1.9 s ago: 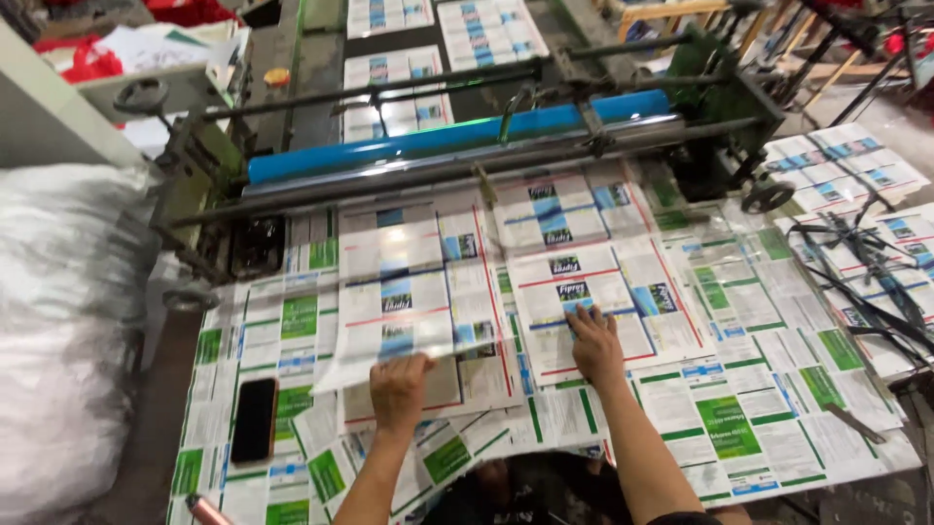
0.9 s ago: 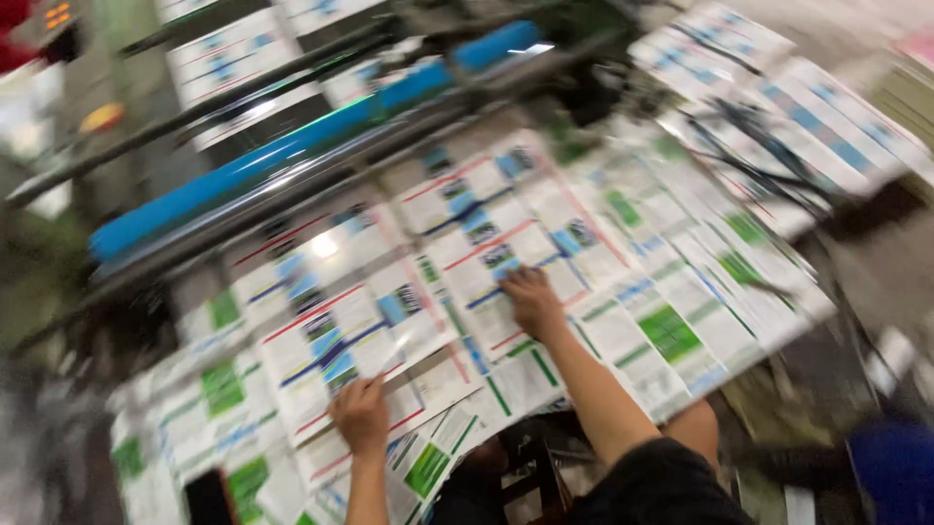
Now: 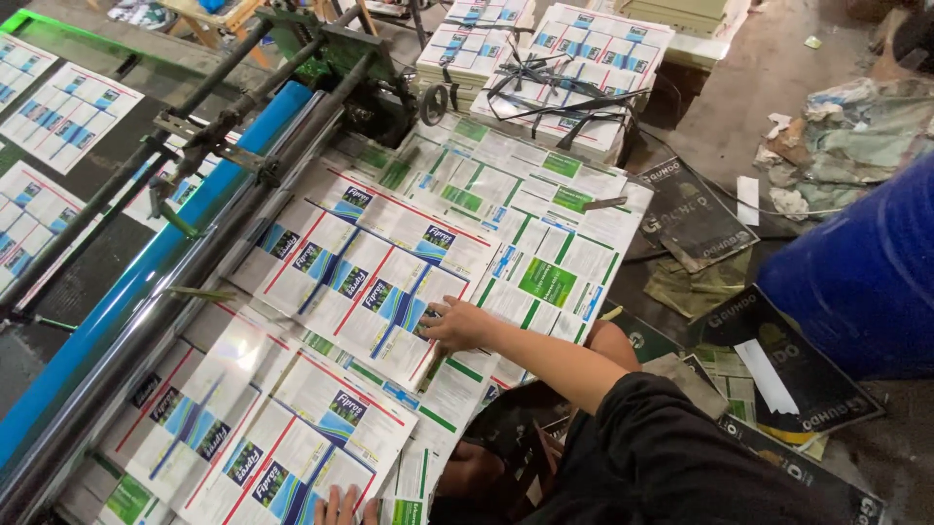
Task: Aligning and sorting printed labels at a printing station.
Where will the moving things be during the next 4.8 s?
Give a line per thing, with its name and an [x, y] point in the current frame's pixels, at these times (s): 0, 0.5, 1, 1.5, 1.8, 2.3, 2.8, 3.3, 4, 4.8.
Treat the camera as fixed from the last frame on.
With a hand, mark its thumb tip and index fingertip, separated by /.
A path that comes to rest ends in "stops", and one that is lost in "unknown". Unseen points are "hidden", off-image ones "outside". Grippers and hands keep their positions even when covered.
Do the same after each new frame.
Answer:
printed Fipres label sheet: [299, 459] [297, 477] [278, 484] [275, 479] [280, 480] [284, 476] [266, 478] [269, 472] [242, 441] [49, 289]
printed Fipres label sheet: [394, 289] [372, 268] [367, 280] [358, 277] [349, 272] [344, 256] [121, 172] stops
printed Fipres label sheet: hidden hidden hidden hidden hidden [249, 460] [249, 460] [249, 460] [249, 460] [288, 361]
left hand: [376, 493]/[354, 483] [354, 503]/[344, 498] [352, 508]/[346, 505] [356, 507]/[356, 508] [358, 509]/[359, 512] [358, 505]/[359, 507] [322, 514]/[322, 520] [361, 524]/[358, 505] [317, 489]/[313, 476] [378, 510]/[354, 501]
right hand: [436, 353]/[422, 333] [425, 331]/[412, 326] [455, 344]/[425, 345] [436, 338]/[414, 335] [432, 335]/[405, 331] [420, 328]/[388, 319] [415, 322]/[392, 317] [411, 321]/[392, 317] [434, 352]/[413, 332] [424, 316]/[418, 317]

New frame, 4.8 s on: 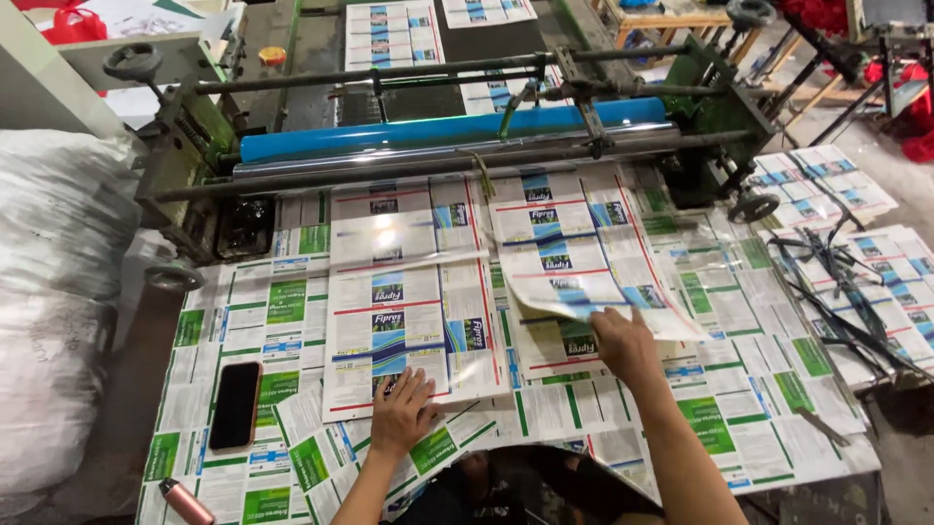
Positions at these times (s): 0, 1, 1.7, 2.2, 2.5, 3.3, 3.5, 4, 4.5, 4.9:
printed Fipres label sheet: [413, 335] [454, 306] hidden hidden hidden [429, 295] [426, 278] [438, 233] stops
printed Fipres label sheet: [584, 262] [582, 253] [546, 79] stops
printed Fipres label sheet: [584, 350] [584, 350] [584, 350] [584, 350] [584, 350] [584, 350] [584, 350] [584, 350] [617, 305] [652, 278]
right hand: [601, 331]/[595, 327] [583, 348]/[570, 329] [559, 335]/[552, 317] [558, 332]/[550, 315] [561, 332]/[557, 313] [579, 336]/[572, 317] [576, 330]/[571, 312] [565, 388]/[571, 343] [578, 383]/[577, 366] [593, 353]/[588, 341]

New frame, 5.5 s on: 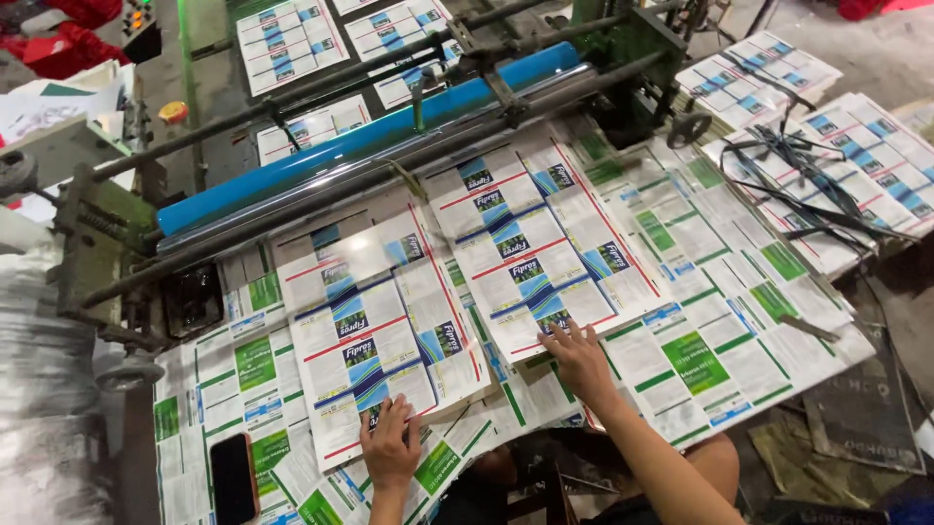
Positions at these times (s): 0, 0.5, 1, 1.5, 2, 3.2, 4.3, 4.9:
printed Fipres label sheet: [382, 350] [376, 352] [370, 354] [359, 365] [342, 352] [280, 117] stops
printed Fipres label sheet: hidden hidden hidden hidden hidden [301, 452] [301, 452] [310, 394]
printed Fipres label sheet: [533, 248] [520, 229] [513, 222] [379, 16] stops
printed Fipres label sheet: hidden hidden [554, 314] [554, 314] [554, 314] [554, 314] [496, 302] [470, 290]
left hand: [415, 416]/[408, 407] [414, 420]/[409, 410] [416, 422]/[411, 412] [394, 401]/[392, 404] [404, 427]/[409, 414] [404, 387]/[394, 368] [420, 425]/[408, 402] [417, 422]/[408, 401]
right hand: [560, 352]/[541, 333] [549, 328]/[531, 310] [545, 309]/[523, 289] [541, 306]/[531, 288] [538, 306]/[529, 289] [537, 334]/[528, 304] [553, 343]/[543, 330] [568, 348]/[543, 335]

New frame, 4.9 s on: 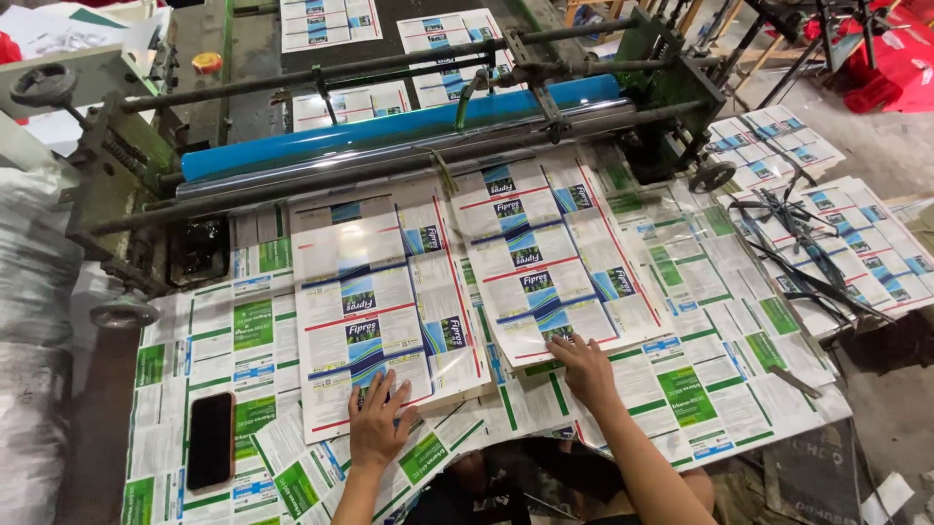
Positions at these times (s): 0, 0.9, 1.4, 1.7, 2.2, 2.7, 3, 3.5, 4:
printed Fipres label sheet: [387, 328] [401, 313] [404, 318] [393, 323] [390, 307] [389, 286] [378, 245] stops
printed Fipres label sheet: [547, 262] [557, 219] [518, 70] stops
printed Fipres label sheet: hidden [593, 297] [593, 297] [593, 297] [593, 297] [593, 297] [593, 297] [606, 274] [586, 268]
left hand: [414, 406]/[407, 384] [411, 401]/[407, 377] [388, 369]/[381, 375] [395, 407]/[404, 395] [398, 395]/[405, 387] [394, 366]/[392, 353] [420, 419]/[409, 385] [418, 410]/[404, 383] [421, 412]/[412, 391]
right hand: [572, 360]/[550, 343] [548, 321]/[542, 302] [552, 326]/[542, 309] [552, 325]/[543, 311] [552, 325]/[543, 311] [548, 363]/[551, 333] [556, 372]/[558, 340] [560, 355]/[560, 348] [586, 352]/[573, 339]

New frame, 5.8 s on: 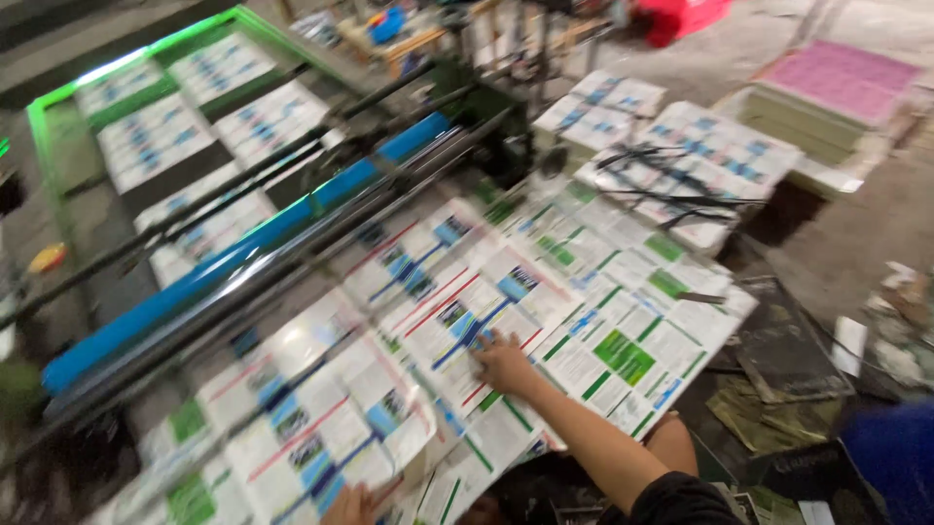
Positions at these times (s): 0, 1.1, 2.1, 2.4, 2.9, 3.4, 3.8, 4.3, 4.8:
printed Fipres label sheet: [314, 423] [299, 411] [152, 255] stops
printed Fipres label sheet: hidden outside outside [235, 510] [239, 471] [250, 458] [255, 460] outside [213, 494]
printed Fipres label sheet: [482, 321] [482, 321] [446, 305] [431, 286] [440, 298] [437, 276] [426, 266] [270, 187] [270, 187]
left hand: [371, 503]/[362, 505] [343, 480]/[349, 466] [390, 506]/[370, 481] [377, 500]/[373, 493] [379, 498]/[374, 494] [380, 504]/[378, 497] [382, 505]/[377, 504] [343, 472]/[338, 481] [358, 493]/[358, 480]
right hand: [477, 379]/[470, 350] [472, 371]/[467, 344] [495, 371]/[487, 364] [482, 340]/[479, 336] [496, 367]/[471, 360] [474, 350]/[456, 341] [473, 345]/[460, 330] [469, 344]/[458, 327] [463, 344]/[453, 325]

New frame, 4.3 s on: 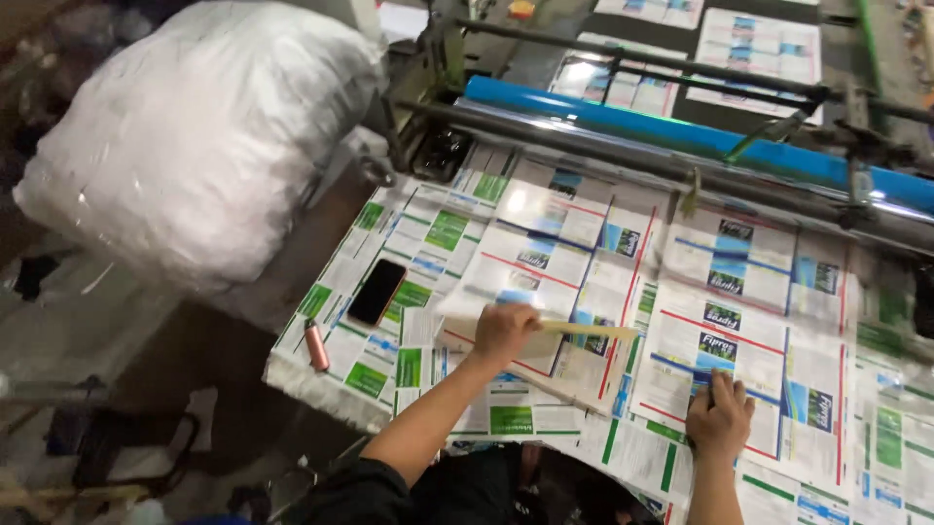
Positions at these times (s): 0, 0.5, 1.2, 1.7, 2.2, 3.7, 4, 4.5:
printed Fipres label sheet: [543, 284] [558, 262] [514, 226] stops
printed Fipres label sheet: [737, 379] [737, 379] [737, 379] [737, 379] [737, 379] [738, 343] [779, 338] [797, 314]
left hand: [538, 329]/[529, 328] [527, 349]/[536, 344] [540, 342]/[544, 330] [535, 384]/[531, 363] [541, 383]/[537, 363] [529, 375]/[532, 363] [527, 367]/[530, 361] [524, 374]/[528, 370]
right hand: [703, 388]/[713, 367] [701, 382]/[714, 362] [688, 399]/[696, 378] [691, 424]/[700, 393] [699, 427]/[703, 400] [762, 416]/[759, 406] [744, 429]/[737, 412] [713, 428]/[706, 396]

